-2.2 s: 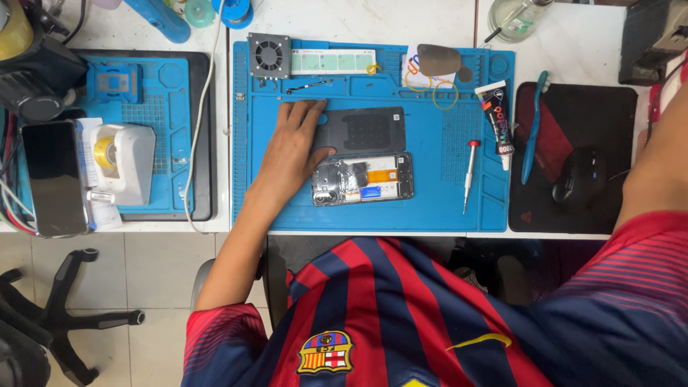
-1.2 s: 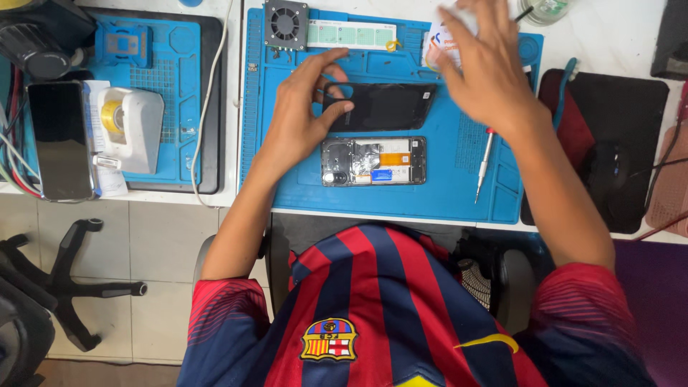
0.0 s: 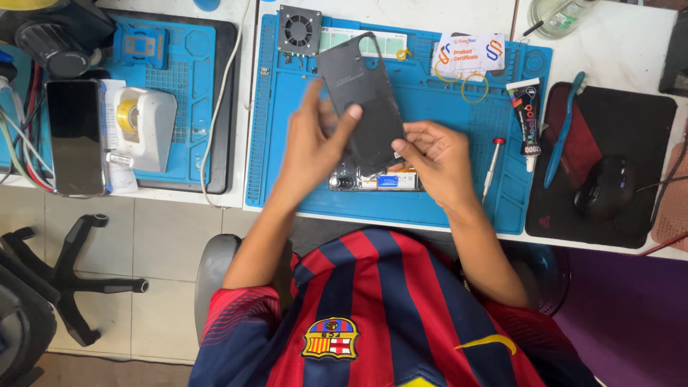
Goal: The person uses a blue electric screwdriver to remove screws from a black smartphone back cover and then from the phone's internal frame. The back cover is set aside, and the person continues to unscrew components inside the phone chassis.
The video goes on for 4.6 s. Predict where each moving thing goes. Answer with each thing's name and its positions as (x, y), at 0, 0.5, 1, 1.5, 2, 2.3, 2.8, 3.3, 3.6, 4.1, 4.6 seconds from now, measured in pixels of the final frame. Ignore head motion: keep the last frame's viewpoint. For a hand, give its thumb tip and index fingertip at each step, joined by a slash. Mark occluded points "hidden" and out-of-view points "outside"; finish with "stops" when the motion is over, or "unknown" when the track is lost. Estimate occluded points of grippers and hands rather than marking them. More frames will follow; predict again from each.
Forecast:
black smartphone back cover: (361, 104) (359, 99) (351, 100) (342, 104) (367, 115) (357, 100) (365, 96) (358, 85) (353, 64) (344, 51) (348, 55)
blue electric screwdriver: hidden hidden outside (314, 57) (413, 117) (545, 173) (605, 301) (508, 156) (438, 173) (422, 183) (424, 181)
right hand: (390, 133)/(392, 117) (391, 139)/(393, 123) (388, 141)/(389, 122) (387, 137)/(378, 125) (411, 142)/(397, 106) (508, 233)/(534, 154) outside/(668, 266) (495, 162)/(527, 113) (420, 183)/(441, 139) (404, 189)/(420, 148) (406, 186)/(423, 145)

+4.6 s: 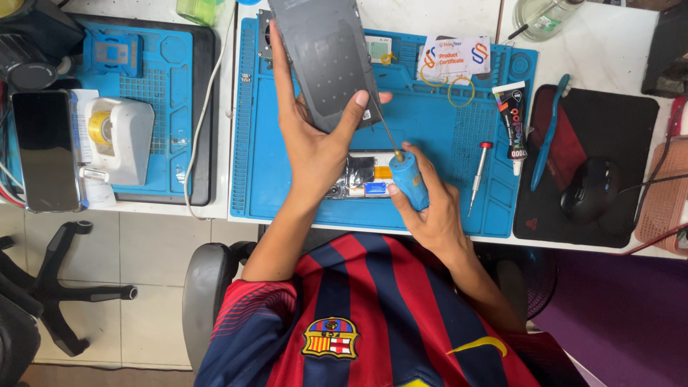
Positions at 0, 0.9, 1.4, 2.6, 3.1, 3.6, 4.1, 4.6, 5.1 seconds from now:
black smartphone back cover: (328, 54) (335, 58) (337, 56) (348, 66) (328, 58) (341, 58) (350, 63) (356, 69) (365, 75)
blue electric screwdriver: (410, 181) (413, 181) (411, 180) (413, 175) (406, 175) (411, 165) (417, 158) (428, 148) (431, 147)
left hand: (365, 95)/(273, 34) (366, 97)/(285, 29) (365, 95)/(284, 33) (366, 117)/(348, 65) (354, 111)/(337, 69) (360, 113)/(347, 67) (367, 115)/(356, 63) (370, 124)/(359, 72) (374, 133)/(363, 70)
right hand: (392, 186)/(408, 144) (396, 187)/(412, 144) (393, 185)/(411, 144) (392, 178)/(414, 135) (387, 180)/(404, 137) (393, 170)/(413, 125) (397, 165)/(417, 118) (407, 154)/(428, 108) (411, 153)/(433, 107)

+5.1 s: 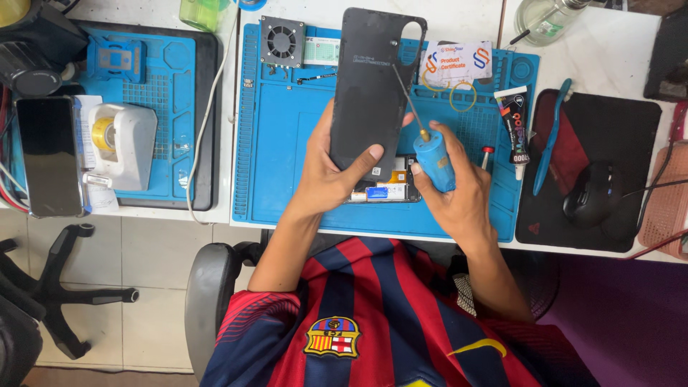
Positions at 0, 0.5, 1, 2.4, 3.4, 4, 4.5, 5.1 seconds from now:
black smartphone back cover: (374, 95) (367, 101) (353, 117) (369, 148) (365, 154) (364, 162) (357, 168) (347, 169)
blue electric screwdriver: (435, 161) (448, 153) (438, 169) (444, 163) (444, 169) (456, 166) (460, 168) (476, 167)
left hand: (382, 149)/(372, 89) (378, 150)/(369, 97) (369, 145)/(345, 76) (373, 145)/(374, 113) (375, 149)/(366, 83) (373, 157)/(373, 90) (366, 167)/(375, 107) (355, 171)/(370, 107)
right hand: (415, 167)/(437, 123) (427, 157)/(452, 115) (418, 171)/(440, 128) (425, 165)/(445, 120) (426, 172)/(445, 127) (436, 169)/(454, 124) (442, 169)/(456, 125) (454, 170)/(471, 125)

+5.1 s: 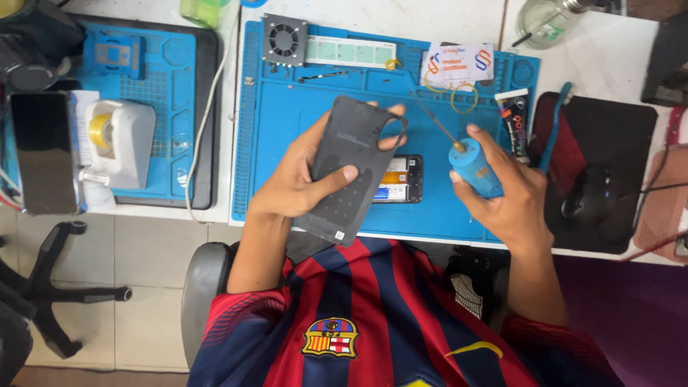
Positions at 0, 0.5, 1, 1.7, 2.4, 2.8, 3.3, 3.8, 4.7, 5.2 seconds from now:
black smartphone back cover: (349, 170) (346, 170) (341, 169) (336, 172) (327, 175) stops
blue electric screwdriver: (476, 169) (472, 177) (468, 176) (467, 179) (461, 179) stops
left hand: (357, 172)/(373, 108) (351, 173)/(373, 109) (349, 172)/(370, 110) (345, 178)/(361, 115) (334, 182)/(362, 125) (337, 181)/(365, 121) (335, 184)/(367, 131) stops
right hand: (454, 172)/(472, 126) (453, 179)/(465, 135) (450, 182)/(460, 137) (449, 185)/(458, 140) (448, 183)/(452, 142) (451, 185)/(453, 146) stops

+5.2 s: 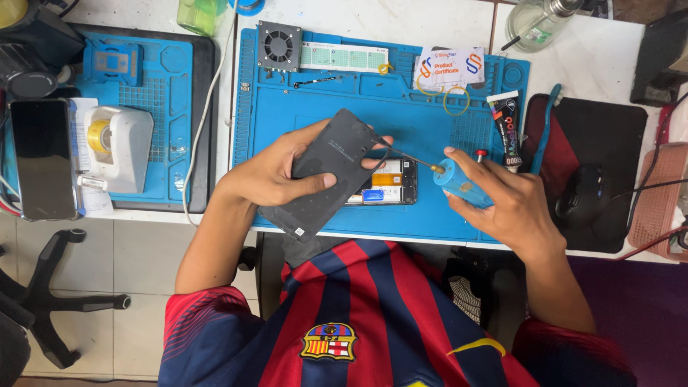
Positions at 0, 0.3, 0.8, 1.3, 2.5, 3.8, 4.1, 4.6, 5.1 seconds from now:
black smartphone back cover: (324, 175) (322, 174) (326, 174) (329, 184) (324, 186) (327, 190) (327, 192) (321, 187) (331, 211)
blue electric screwdriver: (461, 183) (459, 184) (452, 186) (456, 180) (463, 171) (454, 171) (454, 171) (455, 182) (461, 155)
left hand: (331, 182)/(367, 130) (332, 182)/(364, 130) (334, 183)/(368, 129) (336, 191)/(378, 137) (335, 200)/(388, 148) (336, 202)/(389, 155) (338, 203)/(389, 158) (329, 199)/(383, 151) (342, 222)/(387, 198)
right hand: (452, 190)/(451, 149) (449, 192)/(447, 149) (446, 193)/(441, 150) (450, 186)/(443, 143) (459, 180)/(451, 139) (449, 176)/(437, 141) (449, 177)/(437, 140) (449, 191)/(437, 154) (443, 169)/(448, 126)

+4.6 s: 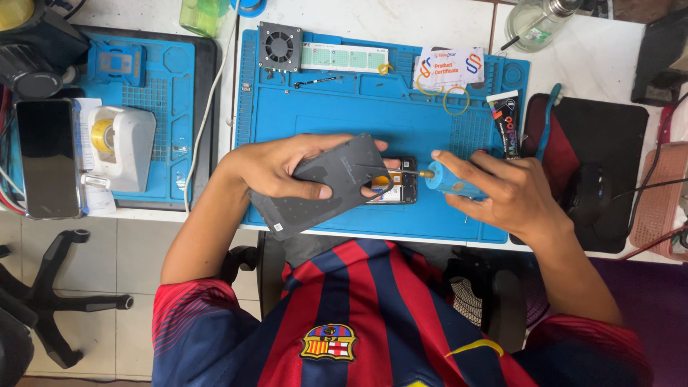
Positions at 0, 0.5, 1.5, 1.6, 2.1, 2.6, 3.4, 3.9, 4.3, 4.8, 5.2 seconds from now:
black smartphone back cover: (319, 186) (330, 209) (353, 66) (337, 58) (317, 58) (329, 59) (339, 60) (350, 62) (354, 63) stops
blue electric screwdriver: (455, 181) (461, 154) (427, 147) (424, 151) (417, 165) (425, 163) (433, 163) (439, 160) (441, 154) (440, 147) (442, 143)
left hand: (328, 198)/(382, 149) (340, 221)/(386, 197) (368, 113)/(361, 88) (361, 105)/(345, 77) (361, 104)/(331, 69) (365, 109)/(342, 72) (369, 113)/(350, 77) (371, 117)/(354, 81) (374, 123)/(359, 83) stops
right hand: (449, 189)/(437, 153) (443, 168)/(448, 124) (399, 154)/(414, 127) (404, 163)/(422, 122) (402, 173)/(421, 126) (411, 172)/(427, 125) (422, 172)/(434, 125) (427, 171)/(437, 124) (429, 163)/(438, 115) (428, 158)/(438, 108) (431, 153)/(441, 104)

